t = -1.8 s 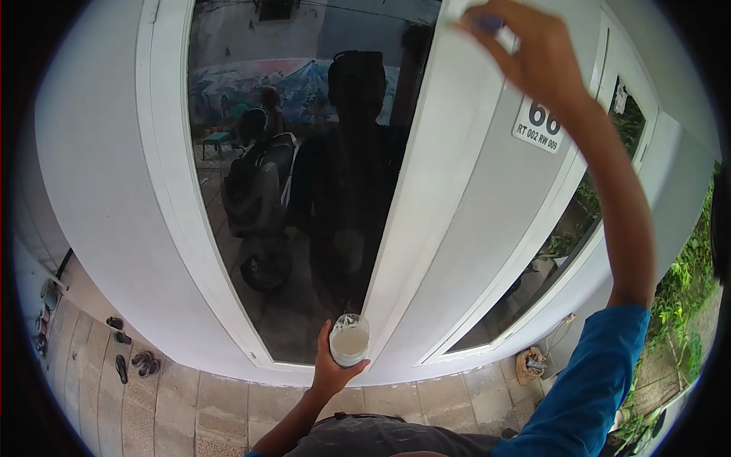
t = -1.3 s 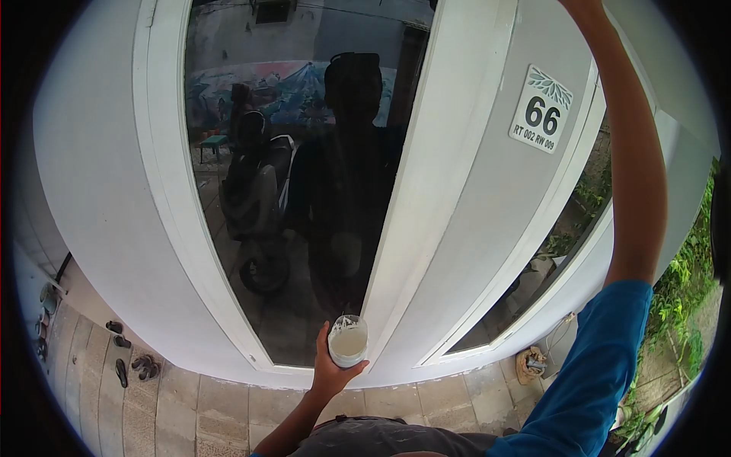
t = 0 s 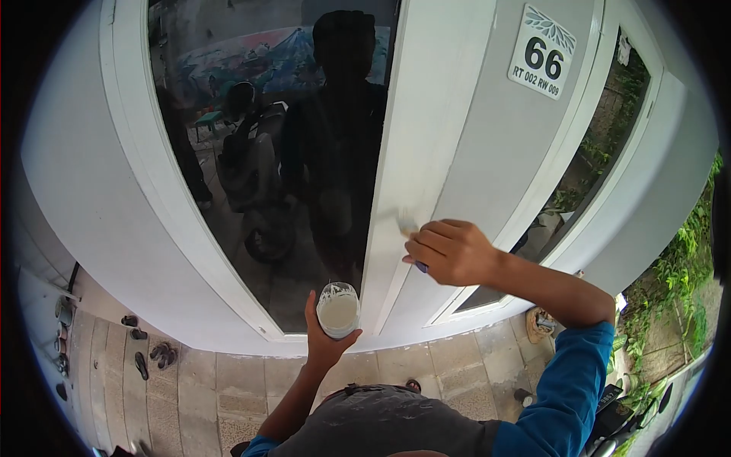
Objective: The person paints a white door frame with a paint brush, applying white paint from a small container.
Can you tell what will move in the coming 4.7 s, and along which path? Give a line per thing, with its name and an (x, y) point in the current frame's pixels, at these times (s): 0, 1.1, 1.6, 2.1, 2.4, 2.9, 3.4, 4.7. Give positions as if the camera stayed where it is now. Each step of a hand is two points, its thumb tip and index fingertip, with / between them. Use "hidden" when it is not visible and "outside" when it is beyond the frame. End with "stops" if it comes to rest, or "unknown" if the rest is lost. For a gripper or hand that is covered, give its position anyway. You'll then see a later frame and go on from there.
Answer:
paint brush with purple-tipped wooden handle: (410, 234) (483, 257) (512, 261) (514, 264) (512, 266) (494, 300) (487, 308) (429, 337)
small plastic container of white paint: (338, 311) (393, 314) (441, 314) (457, 316) (455, 310) (462, 315) (466, 316) hidden
left hand: (361, 333)/(313, 293) (413, 337)/(368, 298) (461, 332)/(416, 296) (475, 332)/(431, 300) (471, 329)/(436, 297) (480, 330)/(453, 296) (483, 331)/(458, 298) unknown
right hand: (416, 253)/(414, 246) (493, 254)/(494, 243) (532, 249)/(528, 251) (531, 251)/(528, 252) (527, 251)/(526, 250) (495, 300)/(497, 291) (488, 311)/(489, 304) (427, 334)/(430, 325)

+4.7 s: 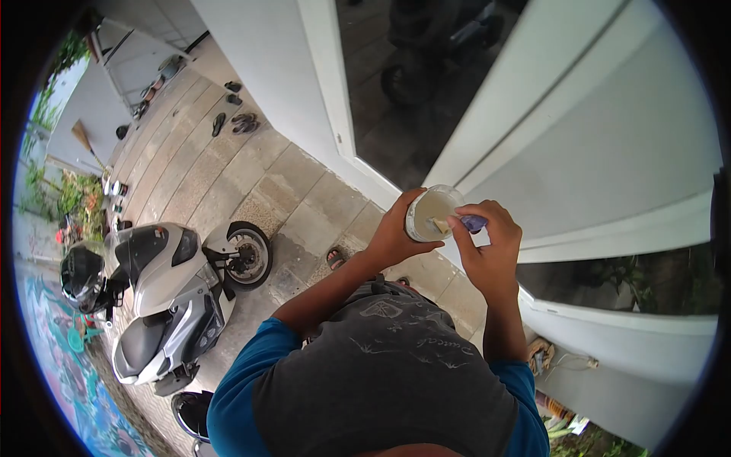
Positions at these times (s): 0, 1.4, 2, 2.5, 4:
paint brush with purple-tipped wooden handle: (453, 224) (258, 74) (254, 51) (267, 72) (333, 143)
small plastic container of white paint: hidden (266, 106) (252, 76) (268, 84) (280, 70)
right hand: (454, 219)/(464, 213) (260, 69)/(265, 65) (262, 43)/(267, 43) (266, 77)/(276, 76) (328, 145)/(327, 148)

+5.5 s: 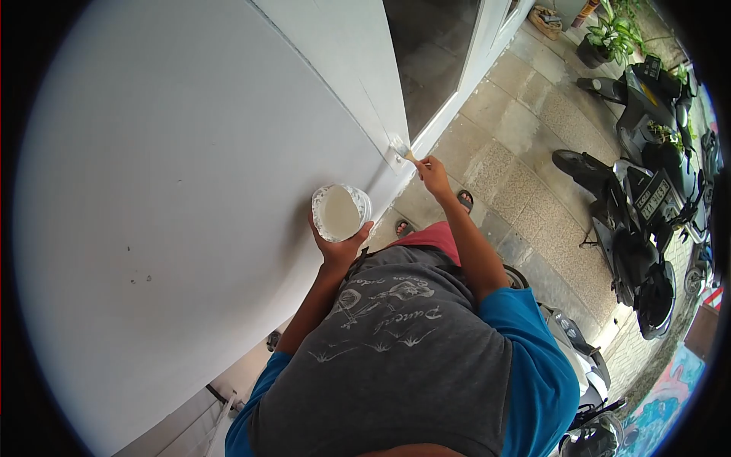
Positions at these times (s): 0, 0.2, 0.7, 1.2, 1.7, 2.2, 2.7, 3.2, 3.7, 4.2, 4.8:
paint brush with purple-tipped wooden handle: (411, 158) (409, 141) (408, 150) (413, 98) (417, 152) (411, 117) (421, 99) (418, 159) (400, 121) (406, 123) (407, 150)
right hand: (414, 159)/(416, 164) (413, 143)/(422, 146) (411, 157)/(412, 161) (427, 111)/(425, 115) (418, 153)/(426, 159) (416, 124)/(418, 128) (430, 110)/(438, 120) (420, 162)/(427, 167) (408, 131)/(409, 135) (415, 128)/(424, 133) (411, 156)/(414, 161)

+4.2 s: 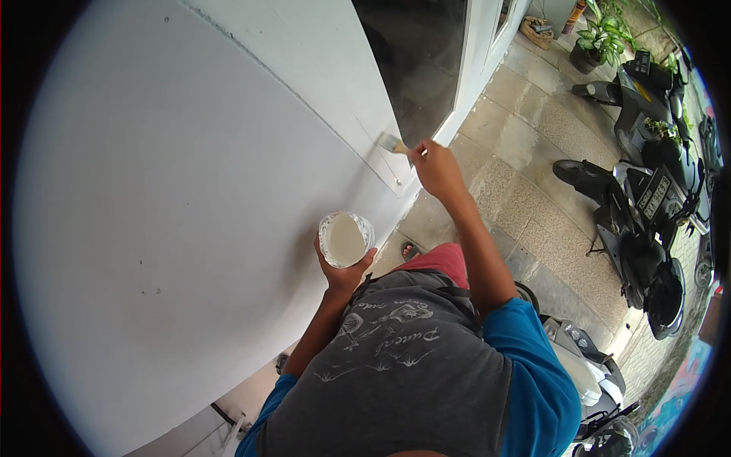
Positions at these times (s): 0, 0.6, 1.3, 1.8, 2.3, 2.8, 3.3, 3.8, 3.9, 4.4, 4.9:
paint brush with purple-tipped wooden handle: (401, 149) (406, 173) (400, 149) (402, 110) (403, 125) (404, 36) (415, 164) (409, 128) (410, 121) (416, 178) (412, 171)
right hand: (410, 152)/(419, 157) (410, 180)/(414, 185) (407, 156)/(408, 159) (417, 110)/(425, 114) (414, 134)/(415, 142) (419, 60)/(422, 72) (419, 168)/(420, 173) (420, 139)/(423, 145) (419, 134)/(416, 137) (416, 178)/(423, 181) (415, 174)/(414, 176)

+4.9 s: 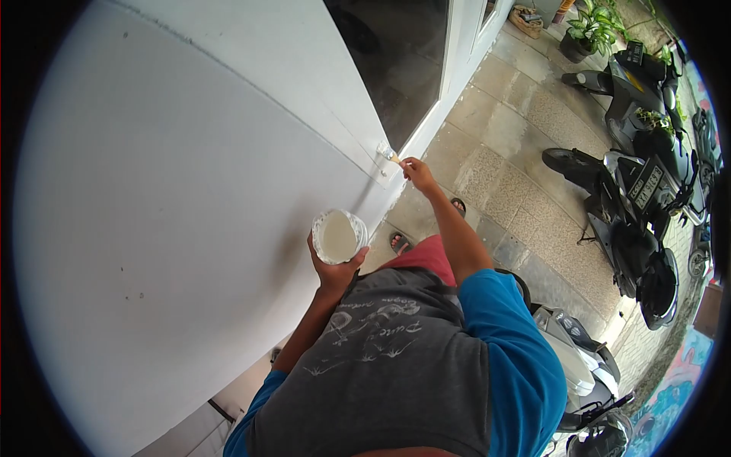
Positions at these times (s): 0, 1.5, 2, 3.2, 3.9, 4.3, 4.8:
paint brush with purple-tipped wooden handle: (396, 160) (401, 152) (410, 166) (410, 194) (449, 169) (468, 187) (456, 191)
small plastic container of white paint: (338, 236) (343, 239) (341, 236) (408, 195) (417, 193) (425, 196) (420, 203)
left hand: (366, 249)/(324, 223) (369, 252)/(328, 225) (368, 249)/(323, 222) (435, 218)/(391, 173) (442, 212)/(395, 177) (448, 215)/(405, 182) (440, 222)/(397, 188)
right hand: (399, 163)/(399, 165) (406, 155)/(406, 159) (412, 174)/(419, 177) (413, 200)/(418, 182) (466, 145)/(466, 144) (479, 175)/(481, 168) (466, 184)/(469, 175)

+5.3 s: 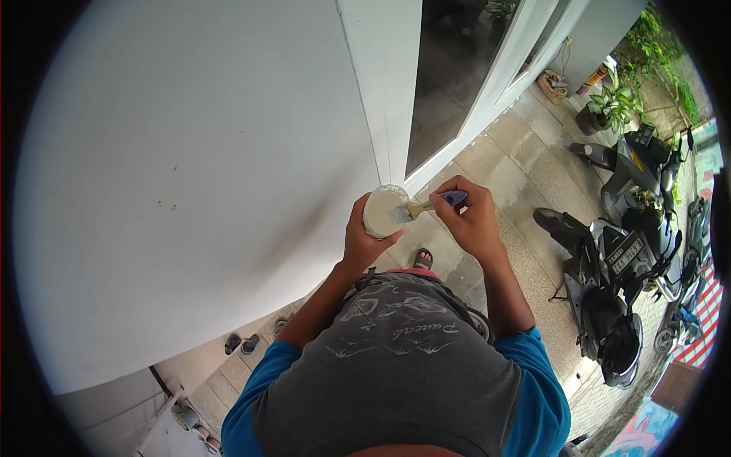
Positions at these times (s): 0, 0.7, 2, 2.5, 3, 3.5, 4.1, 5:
paint brush with purple-tipped wooden handle: (420, 208) (422, 218) (413, 187) (414, 187) (415, 175) (416, 174) (410, 186) (404, 184)
small plastic container of white paint: (387, 211) (381, 211) (364, 225) stops
left hand: (402, 234)/(376, 194) (396, 232)/(372, 196) (381, 243)/(355, 209) (388, 244)/(363, 210) stops
right hand: (434, 199)/(438, 199) (441, 221)/(436, 224) (418, 192)/(416, 194) (418, 189)/(417, 192) (422, 180)/(418, 181) (424, 180)/(423, 183) (417, 191)/(415, 193) (411, 192)/(409, 193)

